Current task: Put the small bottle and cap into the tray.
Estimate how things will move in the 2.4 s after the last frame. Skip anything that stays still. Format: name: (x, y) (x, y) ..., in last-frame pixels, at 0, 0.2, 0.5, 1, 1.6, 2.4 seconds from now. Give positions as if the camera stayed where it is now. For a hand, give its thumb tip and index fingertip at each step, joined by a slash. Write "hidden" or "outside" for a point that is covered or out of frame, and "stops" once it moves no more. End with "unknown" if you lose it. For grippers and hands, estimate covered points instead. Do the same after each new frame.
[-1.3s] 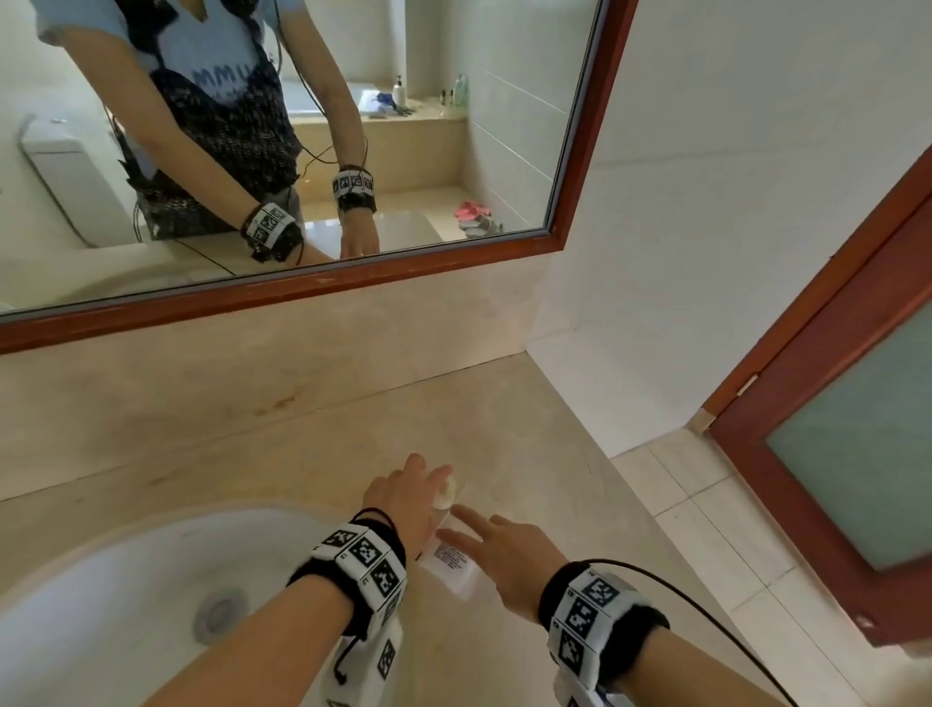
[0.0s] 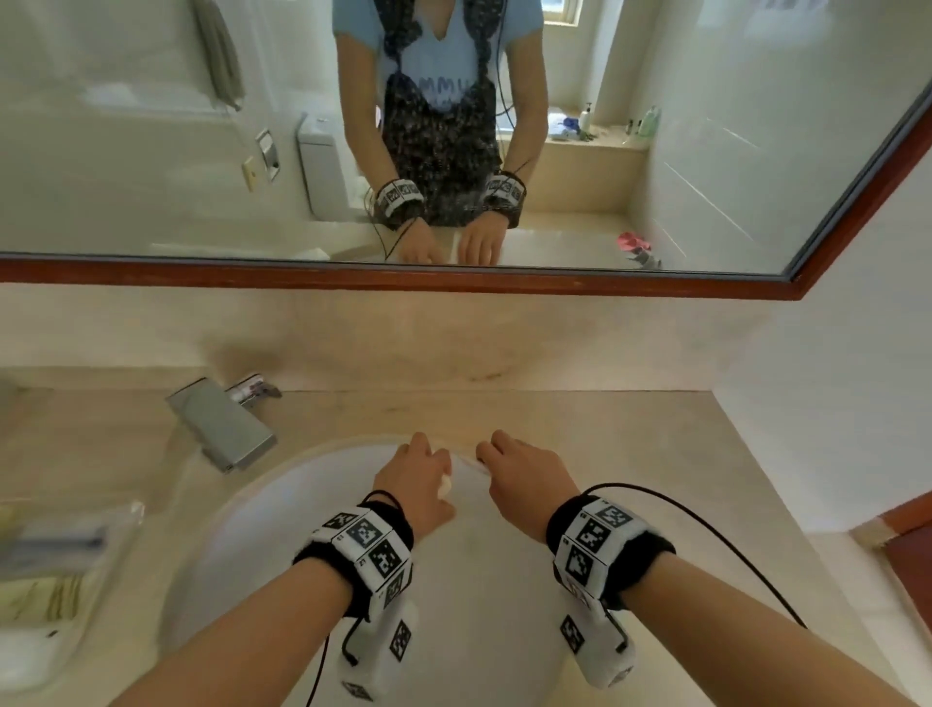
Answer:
small cream-colored bottle: (446, 483) (343, 503) (197, 539) outside outside outside
flat white shower cap packet: (470, 464) (367, 471) (146, 538) outside (9, 548) (19, 539)
left hand: (450, 501)/(446, 469) (352, 517)/(347, 481) (177, 575)/(176, 539) outside outside outside
right hand: (496, 467)/(481, 451) (389, 472)/(379, 457) (164, 556)/(185, 552) (14, 547)/outside outside/(30, 533) (32, 551)/(47, 536)

